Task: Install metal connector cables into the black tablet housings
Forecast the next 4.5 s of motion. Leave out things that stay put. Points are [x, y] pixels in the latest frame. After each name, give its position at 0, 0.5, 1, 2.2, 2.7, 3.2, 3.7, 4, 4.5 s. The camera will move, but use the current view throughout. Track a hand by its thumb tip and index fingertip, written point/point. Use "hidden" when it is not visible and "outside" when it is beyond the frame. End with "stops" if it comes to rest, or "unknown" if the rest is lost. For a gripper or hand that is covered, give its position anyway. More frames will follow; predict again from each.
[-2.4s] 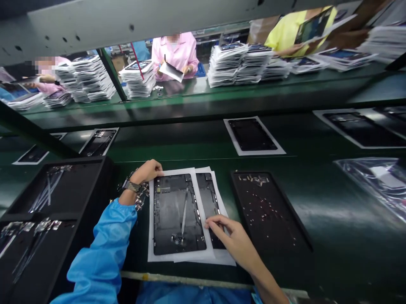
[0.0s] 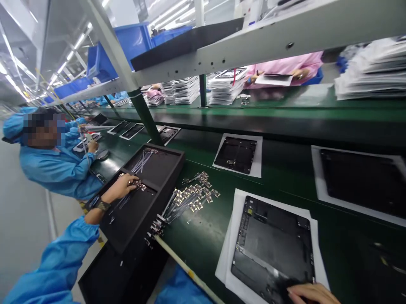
flat cable with metal connector: hidden hidden hidden [307, 264] [308, 266] [310, 265] [319, 277] stops

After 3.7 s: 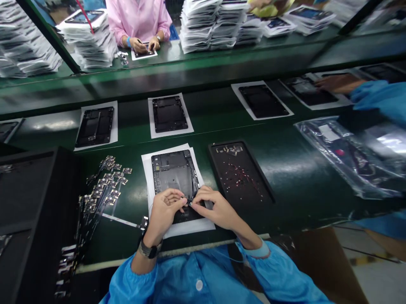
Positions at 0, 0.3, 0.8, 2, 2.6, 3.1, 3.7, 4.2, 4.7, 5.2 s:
black tablet housing on white sheet: [169, 114] [169, 114] [169, 114] [143, 117] [140, 116] [151, 116] [164, 115] [178, 125] [178, 130] [175, 130]
flat cable with metal connector: [192, 187] [192, 188] [193, 188] [181, 193] stops
left hand: [190, 198]/[184, 196] [191, 201]/[185, 199] [191, 201]/[184, 200] [152, 158]/[148, 156] [148, 156]/[153, 156] [156, 156]/[158, 155] [156, 152]/[160, 153] [155, 154]/[162, 157] [154, 157]/[161, 158] [153, 156]/[162, 153]
right hand: [190, 203]/[193, 210] [191, 205]/[194, 212] [190, 204]/[193, 210] [164, 124]/[170, 129] [156, 121]/[162, 121] unknown

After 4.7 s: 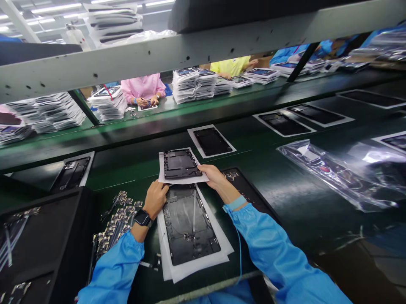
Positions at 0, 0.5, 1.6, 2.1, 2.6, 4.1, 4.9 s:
black tablet housing on white sheet: [189, 223] [189, 223] [183, 223] [131, 161] hidden [104, 176] [104, 176]
black tablet housing on white sheet: [181, 165] [179, 165] [179, 164] [187, 183] [191, 216] [177, 222] [177, 222]
flat cable with metal connector: [193, 220] [193, 220] [188, 220] [136, 161] hidden [107, 177] [107, 177]
flat cable with metal connector: hidden hidden hidden hidden hidden [95, 280] [121, 255]
left hand: [162, 189]/[169, 190] [162, 188]/[169, 185] [167, 182]/[168, 183] [128, 139]/[125, 143] unknown
right hand: [194, 166]/[197, 170] [193, 168]/[196, 170] [193, 169]/[196, 170] [202, 186]/[200, 188] [205, 212]/[199, 216] [192, 242]/[195, 240] [188, 252]/[186, 257]

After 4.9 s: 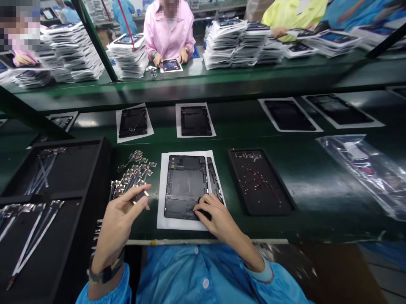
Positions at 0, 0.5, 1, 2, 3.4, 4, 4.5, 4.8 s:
flat cable with metal connector: [141, 196] [155, 184] [151, 169] [202, 186] [205, 191] stops
left hand: [148, 196]/[148, 184] [164, 183]/[168, 176] [157, 168]/[162, 163] [195, 197]/[189, 196] [200, 205]/[198, 205] stops

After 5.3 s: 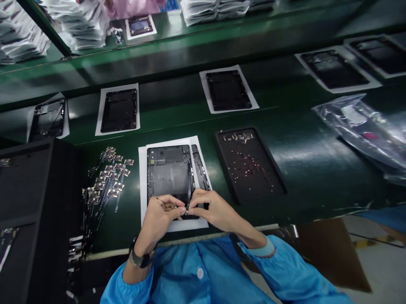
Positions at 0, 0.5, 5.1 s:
flat cable with metal connector: [188, 189] [170, 191] [50, 126]
left hand: [188, 210]/[184, 207] [178, 207]/[178, 208] unknown
right hand: [185, 211]/[187, 216] [190, 204]/[184, 202] [187, 206]/[184, 210]

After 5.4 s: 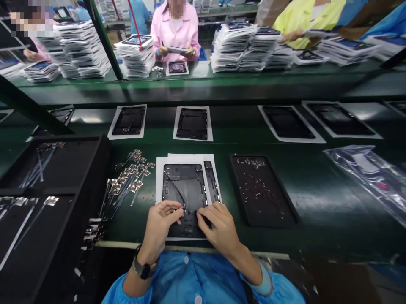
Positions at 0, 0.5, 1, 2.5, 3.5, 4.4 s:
flat cable with metal connector: [176, 193] [196, 193] [198, 194] [197, 196] [200, 199] [197, 200]
left hand: [185, 209]/[182, 206] [194, 208]/[191, 205] [196, 208]/[192, 207] [194, 208]/[192, 207] [198, 211]/[194, 211] [198, 221]/[199, 218]
right hand: [199, 212]/[195, 216] [202, 213]/[199, 217] [201, 213]/[199, 218] [199, 217]/[197, 222] [198, 218]/[199, 223] [199, 219]/[199, 225]

